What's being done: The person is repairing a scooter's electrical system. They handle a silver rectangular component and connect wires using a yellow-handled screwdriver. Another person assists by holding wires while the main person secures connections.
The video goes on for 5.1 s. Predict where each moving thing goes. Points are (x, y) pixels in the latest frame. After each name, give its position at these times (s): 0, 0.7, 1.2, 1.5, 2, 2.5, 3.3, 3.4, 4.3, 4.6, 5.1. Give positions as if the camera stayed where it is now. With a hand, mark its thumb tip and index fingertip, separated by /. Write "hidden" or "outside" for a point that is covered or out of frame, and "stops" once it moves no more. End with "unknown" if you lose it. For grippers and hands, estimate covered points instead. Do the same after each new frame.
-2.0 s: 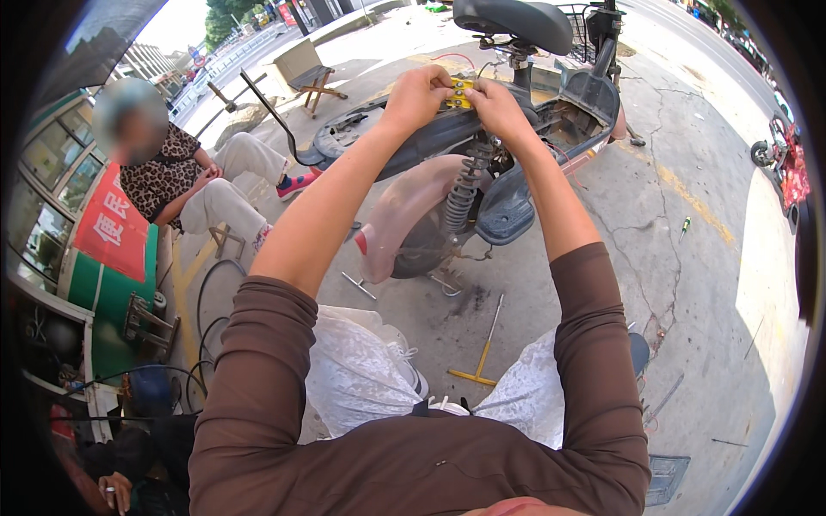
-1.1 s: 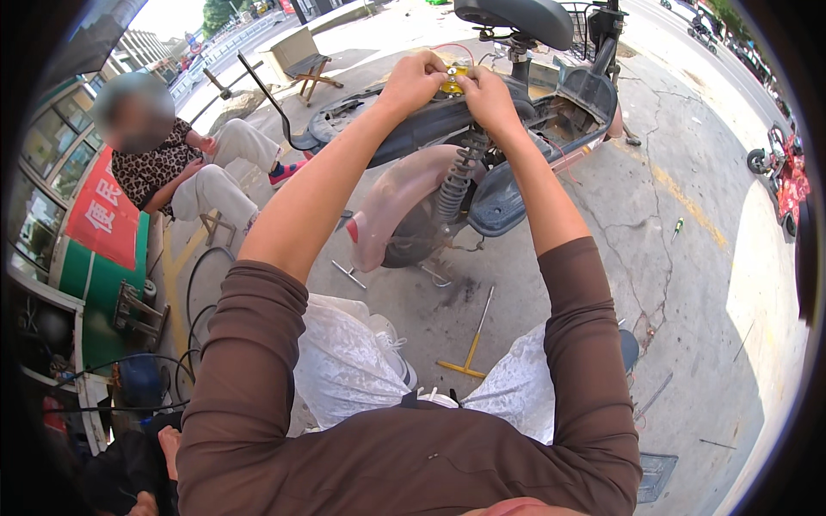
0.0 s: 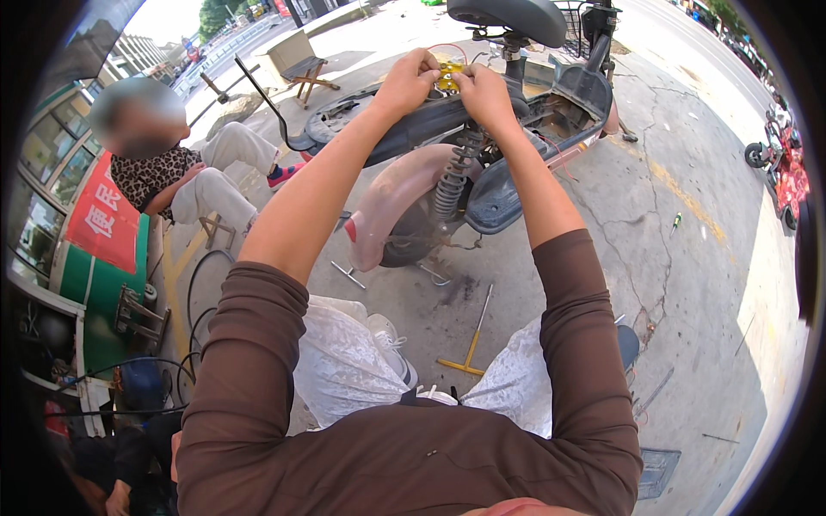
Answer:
yellow terminal block: (448, 77) (447, 79) (451, 79) (452, 81) (446, 76) (484, 59) (439, 241) (435, 235) (373, 227) (406, 254) (425, 299)
dark gray terminal block cover: hidden hidden hidden hidden hidden hidden hidden hidden (420, 116) (442, 256) (447, 294)
left hand: (438, 73)/(435, 68) (439, 81)/(433, 76) (439, 83)/(435, 72) (439, 88)/(435, 79) (433, 82)/(432, 75) (429, 79)/(435, 71) (436, 207)/(461, 225) (430, 201)/(456, 219) (353, 212)/(373, 207) (381, 237)/(412, 233) (416, 282)/(438, 296)
right hand: (455, 73)/(462, 77) (452, 76)/(449, 87) (453, 77)/(454, 91) (453, 78)/(457, 93) (451, 78)/(458, 83) (490, 59)/(494, 75) (448, 231)/(452, 232) (442, 197)/(445, 197) (431, 110)/(439, 136) (456, 252)/(459, 281) (445, 310)/(453, 285)

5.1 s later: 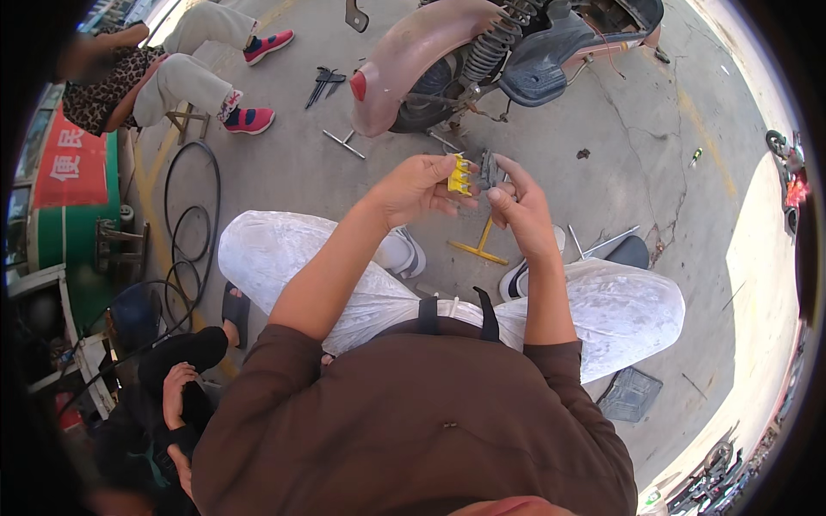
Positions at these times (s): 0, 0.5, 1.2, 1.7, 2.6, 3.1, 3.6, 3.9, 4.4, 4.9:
yellow terminal block: (460, 174) (464, 170) (469, 183) (467, 186) (466, 184) (468, 165) (454, 153) (447, 156) (454, 189) (457, 188)
dark gray terminal block cover: (487, 170) (481, 177) (479, 194) (479, 196) (476, 179) (474, 163) (457, 144) (454, 145) (466, 184) (467, 184)
left hand: (451, 152)/(474, 172) (455, 146)/(476, 173) (470, 187)/(485, 169) (464, 191)/(484, 172) (465, 157)/(477, 181) (454, 144)/(475, 164) (440, 133)/(461, 142) (436, 136)/(459, 138) (461, 161)/(471, 183) (462, 168)/(472, 186)
right hand: (488, 190)/(491, 159) (476, 202)/(484, 162) (477, 216)/(484, 167) (475, 216)/(485, 169) (474, 197)/(475, 165) (473, 179)/(482, 157) (508, 161)/(480, 157) (530, 153)/(483, 149) (451, 206)/(466, 158) (451, 202)/(465, 169)

